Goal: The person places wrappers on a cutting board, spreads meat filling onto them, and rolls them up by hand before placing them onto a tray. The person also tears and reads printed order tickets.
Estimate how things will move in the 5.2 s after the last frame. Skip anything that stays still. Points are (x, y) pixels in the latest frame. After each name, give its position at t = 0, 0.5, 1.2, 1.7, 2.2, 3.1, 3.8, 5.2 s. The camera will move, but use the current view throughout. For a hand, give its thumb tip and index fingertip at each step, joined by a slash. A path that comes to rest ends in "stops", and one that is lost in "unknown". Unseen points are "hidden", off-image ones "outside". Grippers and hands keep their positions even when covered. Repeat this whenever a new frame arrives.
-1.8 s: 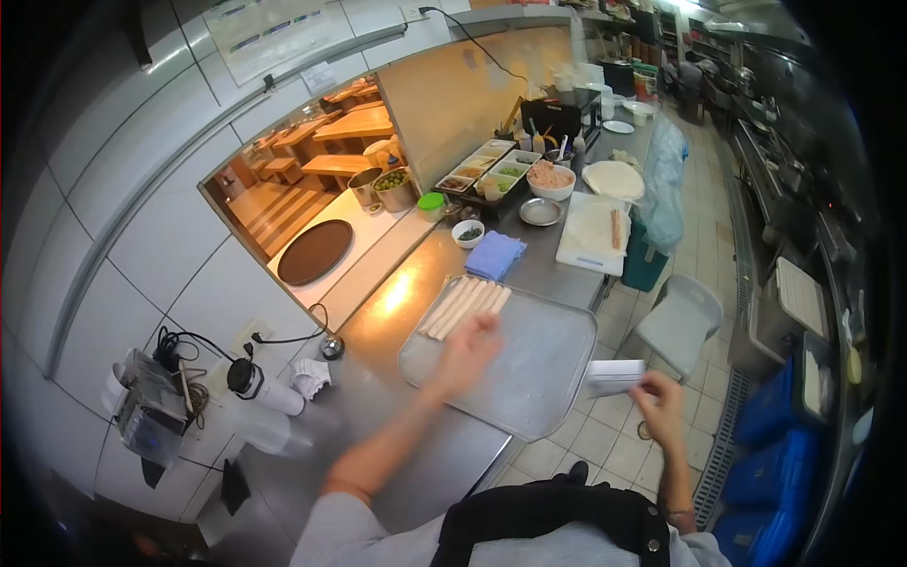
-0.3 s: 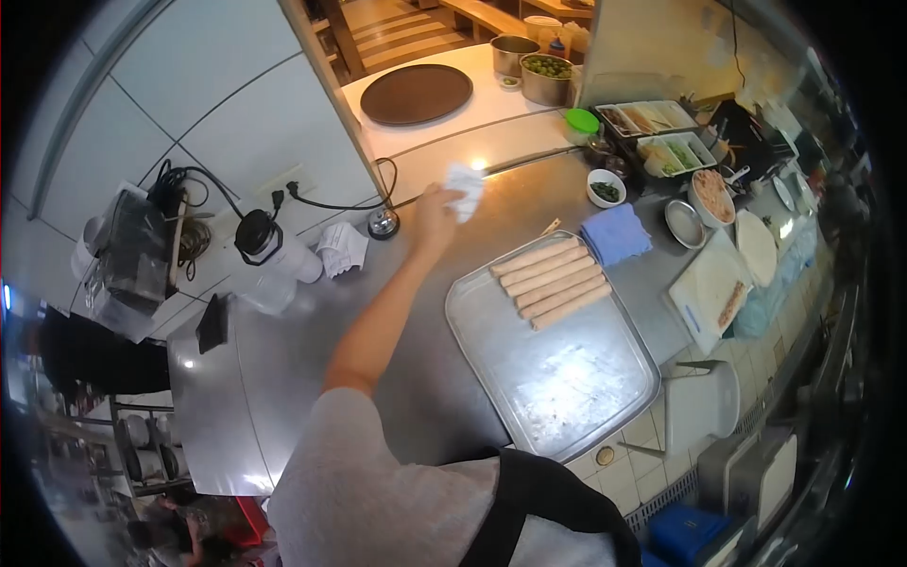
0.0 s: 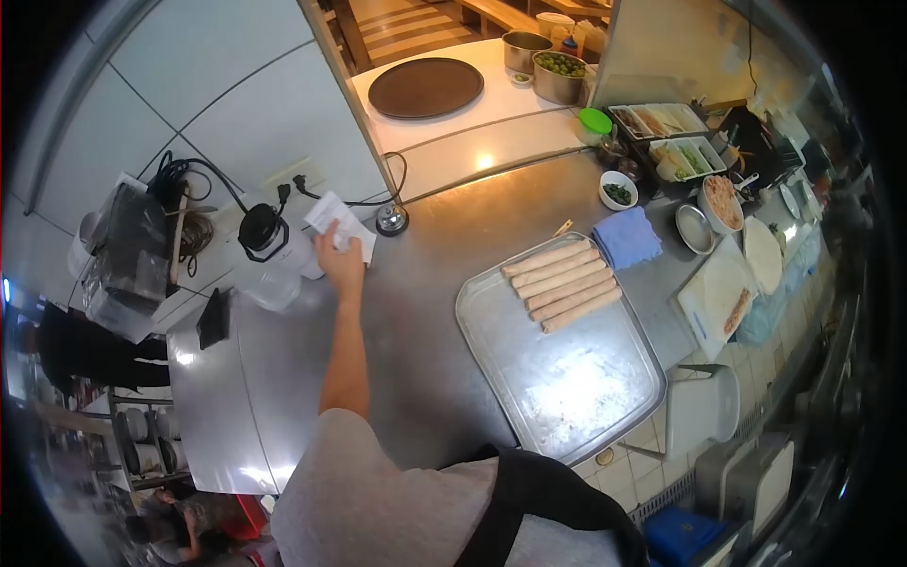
white printed order ticket: hidden (607, 562) (713, 547) (749, 533) (800, 468) (834, 337) (862, 281) hidden
white printed order ticket: (337, 223) (348, 239) hidden hidden hidden hidden hidden hidden
left hand: (349, 240)/(341, 224) (337, 244)/(320, 233) (584, 311)/(559, 282) (724, 375)/(727, 353) (800, 408)/(801, 396) (841, 314)/(836, 316) (833, 256)/(831, 250) unknown
right hand: (629, 548)/(631, 555) (615, 566)/outside (711, 556)/(712, 553) (750, 540)/(750, 538) (801, 474)/(801, 471) (836, 338)/(835, 337) (864, 283)/(864, 283) unknown

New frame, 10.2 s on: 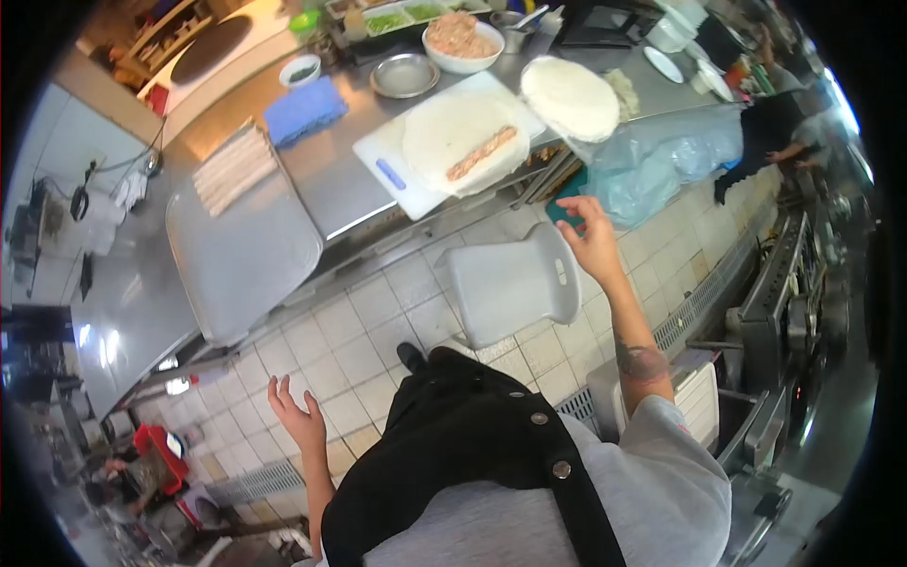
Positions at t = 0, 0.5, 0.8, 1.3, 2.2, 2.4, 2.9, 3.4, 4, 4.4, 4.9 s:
left hand: (306, 395)/(286, 377) (357, 296)/(346, 272) (430, 232)/(431, 206) (470, 199)/(481, 187) stops
right hand: (565, 221)/(565, 202) (547, 152)/(551, 142) (528, 167)/(524, 177) (530, 161)/(527, 167) (532, 148)/(529, 141) (531, 145)/(528, 141) (441, 96)/(429, 87) (502, 105)/(488, 96) (524, 125)/(505, 102) (518, 115)/(499, 98) (533, 161)/(527, 152)

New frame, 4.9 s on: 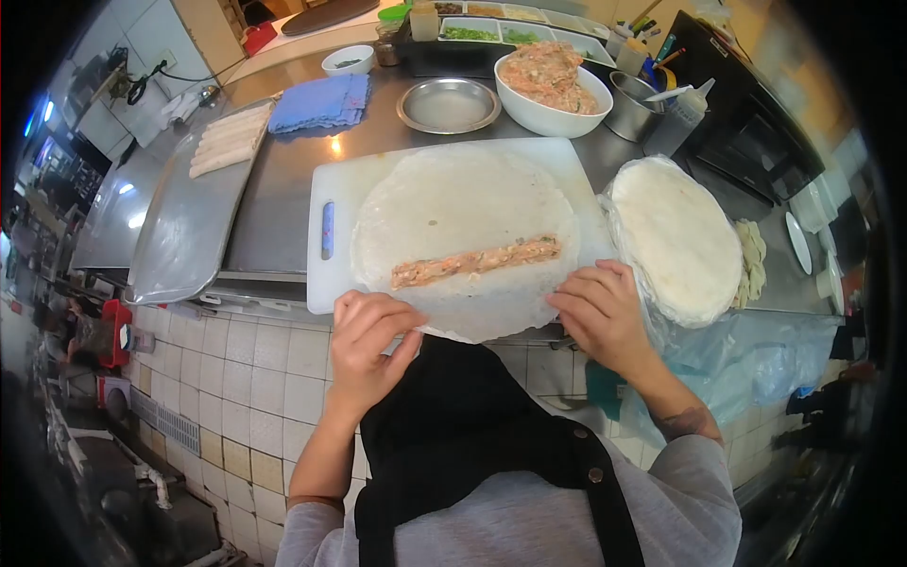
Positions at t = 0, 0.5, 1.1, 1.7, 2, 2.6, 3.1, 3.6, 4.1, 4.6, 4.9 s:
thin round wrapper with meat filling: (469, 251) (461, 217) (464, 220) (468, 223) (460, 230) (471, 225) (485, 228) (477, 225) (464, 233) (454, 225) (456, 220)
left hand: (410, 327)/(415, 318) (385, 192)/(385, 180) (446, 258)/(449, 230) (476, 253)/(471, 229) (440, 259)/(434, 237) (427, 267)/(420, 250) (426, 267)/(419, 249) (486, 257)/(478, 235) (413, 266)/(406, 247) (402, 243)/(404, 233) (453, 253)/(463, 229)
right hand: (561, 316)/(555, 297) (538, 176)/(537, 168) (514, 236)/(512, 212) (497, 261)/(493, 230) (500, 262)/(494, 232) (454, 266)/(454, 244) (536, 256)/(539, 233) (508, 259)/(507, 232) (537, 243)/(543, 226) (524, 230)/(505, 219) (498, 249)/(476, 226)

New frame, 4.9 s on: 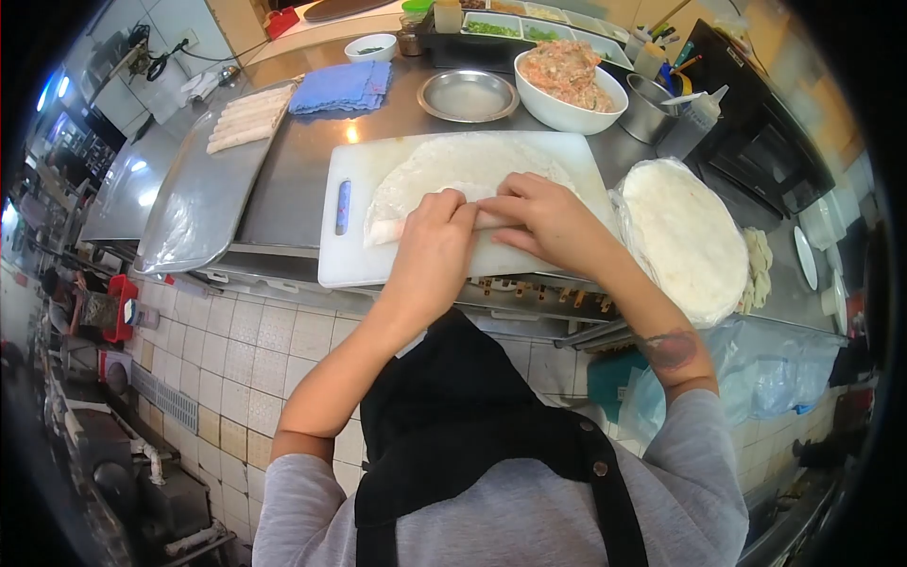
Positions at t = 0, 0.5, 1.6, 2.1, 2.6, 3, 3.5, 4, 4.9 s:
thin round wrapper with meat filling: (471, 203) (472, 206) (469, 210) (478, 200) (485, 206) (495, 204) (501, 205) (496, 201) (486, 204)
left hand: (466, 235)/(476, 212) (456, 232)/(464, 214) (382, 233)/(378, 230) (418, 248)/(420, 232) (386, 241)/(385, 220) (408, 241)/(412, 221) (422, 242)/(426, 216) stops
right hand: (510, 234)/(490, 210) (504, 231)/(491, 209) (408, 229)/(400, 229) (423, 215)/(391, 218) (441, 225)/(422, 215) (607, 199)/(615, 213) (582, 208)/(597, 227) (578, 203)/(591, 202) (551, 238)/(544, 206)

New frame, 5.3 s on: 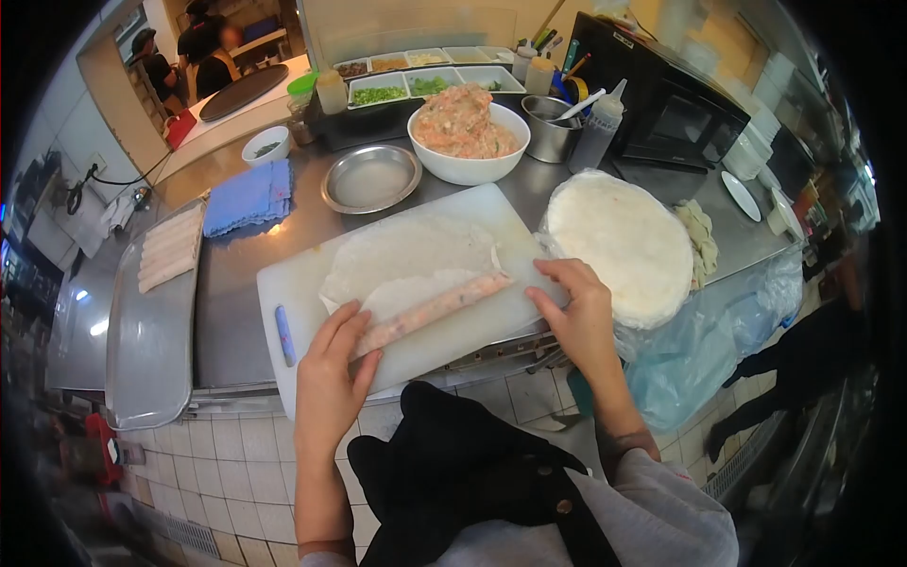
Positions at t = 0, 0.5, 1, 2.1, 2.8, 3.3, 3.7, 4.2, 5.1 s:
thin round wrapper with meat filling: (427, 299) (428, 298) (422, 300) (413, 308) (406, 287) (398, 294) (403, 291) (406, 283) (396, 281)
left hand: (374, 353)/(366, 317) (380, 350)/(375, 308) (389, 345)/(386, 299) (351, 366)/(351, 347) (333, 323)/(338, 311) (351, 343)/(355, 318) (347, 344)/(349, 321) (337, 327)/(340, 312) (375, 312)/(377, 283)
right hand: (536, 291)/(539, 264) (509, 288)/(503, 273) (502, 290)/(487, 275) (508, 291)/(499, 277) (485, 255)/(464, 252) (441, 291)/(411, 285) (477, 284)/(452, 265) (483, 257)/(464, 248) (422, 297)/(396, 276)

